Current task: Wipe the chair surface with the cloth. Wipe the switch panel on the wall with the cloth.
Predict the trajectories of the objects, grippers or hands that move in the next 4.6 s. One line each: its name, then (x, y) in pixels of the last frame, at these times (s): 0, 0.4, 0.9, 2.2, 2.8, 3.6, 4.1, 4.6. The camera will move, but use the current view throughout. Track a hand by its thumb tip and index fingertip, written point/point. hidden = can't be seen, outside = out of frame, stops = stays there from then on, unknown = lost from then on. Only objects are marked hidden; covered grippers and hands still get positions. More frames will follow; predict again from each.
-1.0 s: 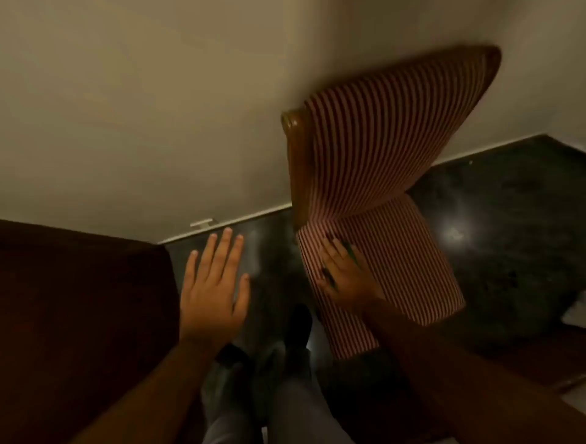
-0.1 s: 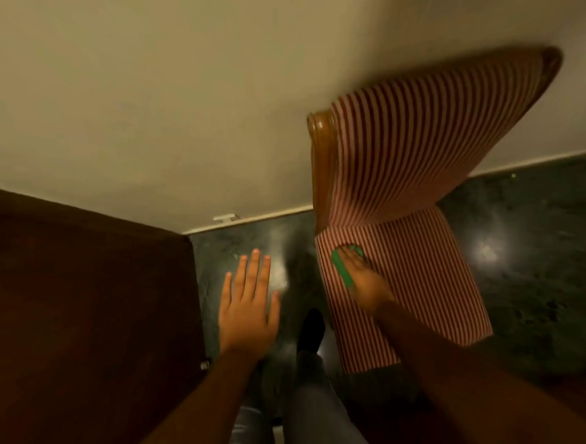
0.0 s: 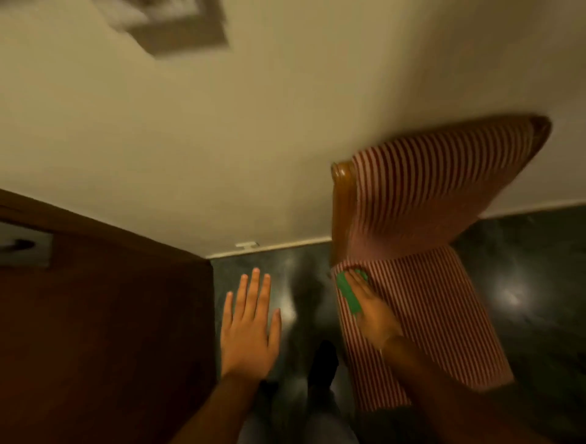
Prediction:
green cloth: (353, 287) (195, 196) hidden outside outside outside outside outside
left hand: (274, 309)/(260, 274) outside unknown
right hand: (357, 307)/(347, 271) (208, 209)/(173, 159) unknown

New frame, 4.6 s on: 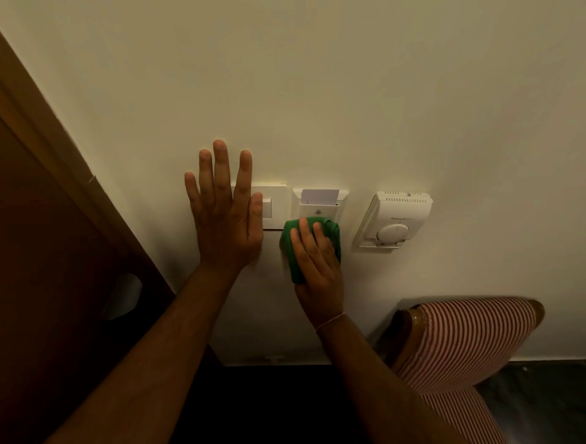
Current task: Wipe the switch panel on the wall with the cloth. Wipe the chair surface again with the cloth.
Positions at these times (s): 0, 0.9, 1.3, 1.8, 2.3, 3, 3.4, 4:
green cloth: (309, 246) (306, 241) (336, 238) (297, 234) (333, 249) (377, 325) (430, 386) (417, 426)
left hand: (252, 193)/(235, 151) (251, 190)/(231, 150) (252, 189)/(233, 148) (249, 191)/(231, 150) (253, 191)/(233, 149) (325, 344)/(316, 305) (381, 389)/(371, 353) (382, 442)/(371, 407)
right hand: (295, 255)/(303, 227) (296, 247)/(304, 221) (322, 244)/(340, 218) (280, 240)/(290, 214) (324, 257)/(325, 230) (377, 343)/(362, 311) (431, 414)/(417, 376) (417, 442)/(406, 413)

